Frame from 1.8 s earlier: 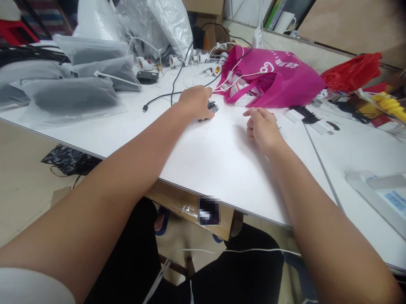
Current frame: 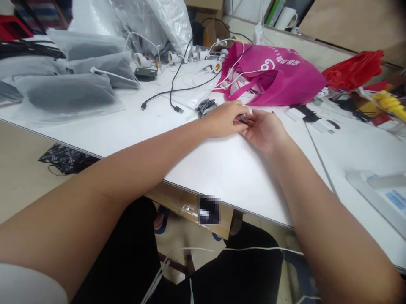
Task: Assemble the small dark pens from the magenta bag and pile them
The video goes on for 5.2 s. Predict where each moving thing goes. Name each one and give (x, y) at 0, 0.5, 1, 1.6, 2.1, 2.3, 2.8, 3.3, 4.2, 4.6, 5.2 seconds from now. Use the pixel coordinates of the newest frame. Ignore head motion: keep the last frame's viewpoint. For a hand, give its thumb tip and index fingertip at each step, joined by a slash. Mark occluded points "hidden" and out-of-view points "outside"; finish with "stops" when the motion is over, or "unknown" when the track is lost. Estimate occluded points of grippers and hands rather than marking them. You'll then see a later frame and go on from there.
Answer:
silver-gray pen barrel: (274, 114) hidden hidden hidden hidden hidden (268, 118) (245, 108) (237, 102) (239, 98) (246, 95)
left hand: (241, 123)/(245, 122) (237, 126)/(244, 125) (223, 118)/(226, 115) (223, 93)/(224, 93) (223, 115)/(225, 116) (217, 112)/(218, 106) (217, 113)/(220, 103) (245, 85)/(244, 104) (244, 75)/(238, 95) (252, 86)/(245, 95) (256, 88)/(243, 99)
right hand: (249, 111)/(247, 109) (250, 99)/(241, 110) (255, 99)/(250, 107) (253, 102)/(250, 110) (254, 101)/(248, 111) (260, 107)/(257, 111) (271, 130)/(269, 127) (243, 110)/(245, 114) (233, 110)/(232, 115) (235, 109)/(234, 113) (235, 97)/(241, 113)

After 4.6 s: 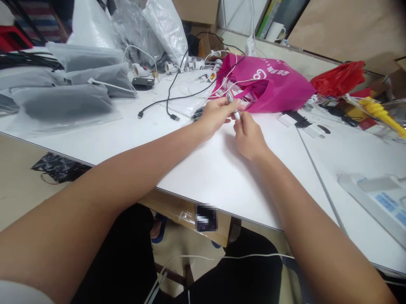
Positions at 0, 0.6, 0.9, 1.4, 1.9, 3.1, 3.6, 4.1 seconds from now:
silver-gray pen barrel: (233, 106) (239, 104) (238, 102) (235, 102) (238, 102) (227, 92) (225, 99) (223, 104)
left hand: (245, 95)/(239, 104) (248, 98)/(237, 108) (246, 97)/(238, 107) (248, 95)/(236, 109) (246, 98)/(240, 108) (238, 88)/(230, 98) unknown
right hand: (230, 117)/(229, 120) (229, 106)/(235, 121) (230, 103)/(236, 120) (230, 106)/(235, 120) (233, 108)/(235, 121) (229, 112)/(233, 122) (234, 113)/(239, 122) (233, 115)/(236, 124)

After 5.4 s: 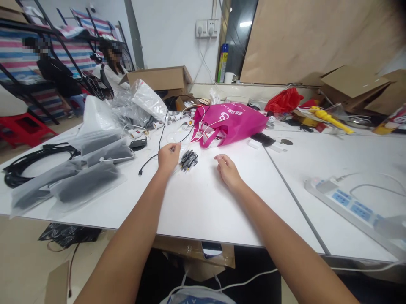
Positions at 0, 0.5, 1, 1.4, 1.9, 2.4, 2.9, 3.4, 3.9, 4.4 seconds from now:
white pen barrel: hidden hidden hidden (220, 168) (215, 162) (197, 165) hidden hidden hidden hidden
left hand: (179, 144)/(181, 150) (188, 151)/(190, 149) (187, 155)/(185, 146) (193, 149)/(195, 147) (214, 163)/(213, 161) (197, 147)/(197, 155) (214, 169)/(218, 169) (187, 152)/(185, 154) (176, 148)/(183, 148) (188, 153)/(186, 144)

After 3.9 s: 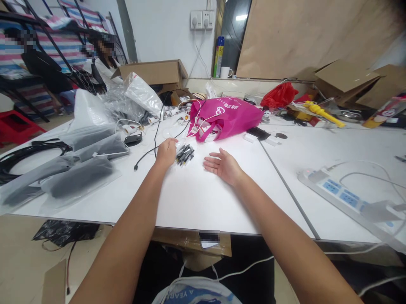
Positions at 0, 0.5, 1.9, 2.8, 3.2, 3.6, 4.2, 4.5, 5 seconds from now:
left hand: (172, 142)/(179, 143) (184, 148)/(182, 139) (178, 153)/(180, 150) (177, 152)/(176, 152) (176, 152)/(175, 152) (176, 147)/(173, 153) (181, 149)/(180, 150) (186, 150)/(190, 147) (186, 150)/(193, 150)
right hand: (218, 149)/(211, 153) (219, 150)/(212, 154) (214, 153)/(211, 156) (214, 155)/(211, 156) (214, 155)/(210, 156) stops

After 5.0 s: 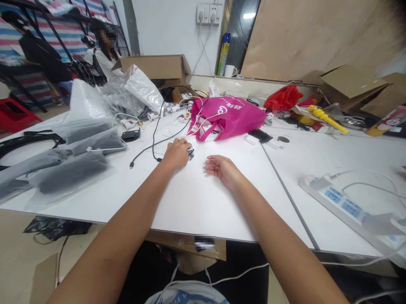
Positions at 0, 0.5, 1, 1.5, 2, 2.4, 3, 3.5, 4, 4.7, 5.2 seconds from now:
small white pen: hidden hidden hidden (212, 151) (204, 159) (204, 158) (203, 159) (204, 162) (208, 156) (208, 156) (218, 158)
left hand: (185, 149)/(192, 150) (191, 147)/(195, 150) (196, 146)/(198, 153) (208, 150)/(209, 151) (207, 160)/(208, 161) (207, 159)/(210, 160) (206, 158)/(210, 158) (206, 160)/(215, 159) (210, 154)/(206, 153) (210, 154)/(211, 154) (186, 153)/(187, 150)
right hand: (211, 158)/(208, 158) (210, 158)/(208, 157) (210, 159)/(208, 157) (212, 151)/(211, 152) (207, 150)/(206, 156) (205, 150)/(205, 156) (205, 153)/(207, 156) (204, 158)/(206, 157) (205, 158)/(208, 156) (201, 156)/(205, 159) (204, 155)/(213, 156)

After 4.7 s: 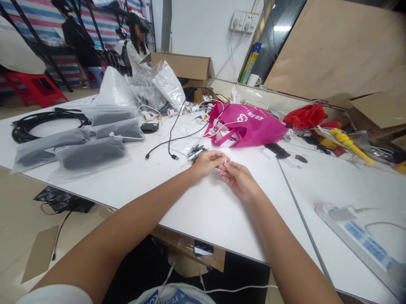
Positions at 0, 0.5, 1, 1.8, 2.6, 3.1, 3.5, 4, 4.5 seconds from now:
small white pen: (225, 161) (235, 165) (234, 164) hidden hidden hidden hidden hidden hidden
white pen barrel: hidden hidden (204, 141) (226, 163) (220, 163) (216, 160) (215, 160) (211, 157) (209, 156)
left hand: (227, 160)/(227, 160) (201, 154)/(202, 151) (204, 145)/(206, 139) (230, 170)/(226, 169) (221, 151)/(219, 168) (218, 153)/(214, 165) (219, 152)/(213, 165) (215, 145)/(216, 158) (210, 144)/(215, 157)
right hand: (219, 161)/(222, 164) (222, 159)/(229, 162) (222, 160)/(228, 161) (230, 154)/(236, 155) (229, 157)/(225, 161) (199, 254)/(194, 260) (190, 253)/(187, 264) (213, 175)/(207, 173) (214, 175)/(207, 174)

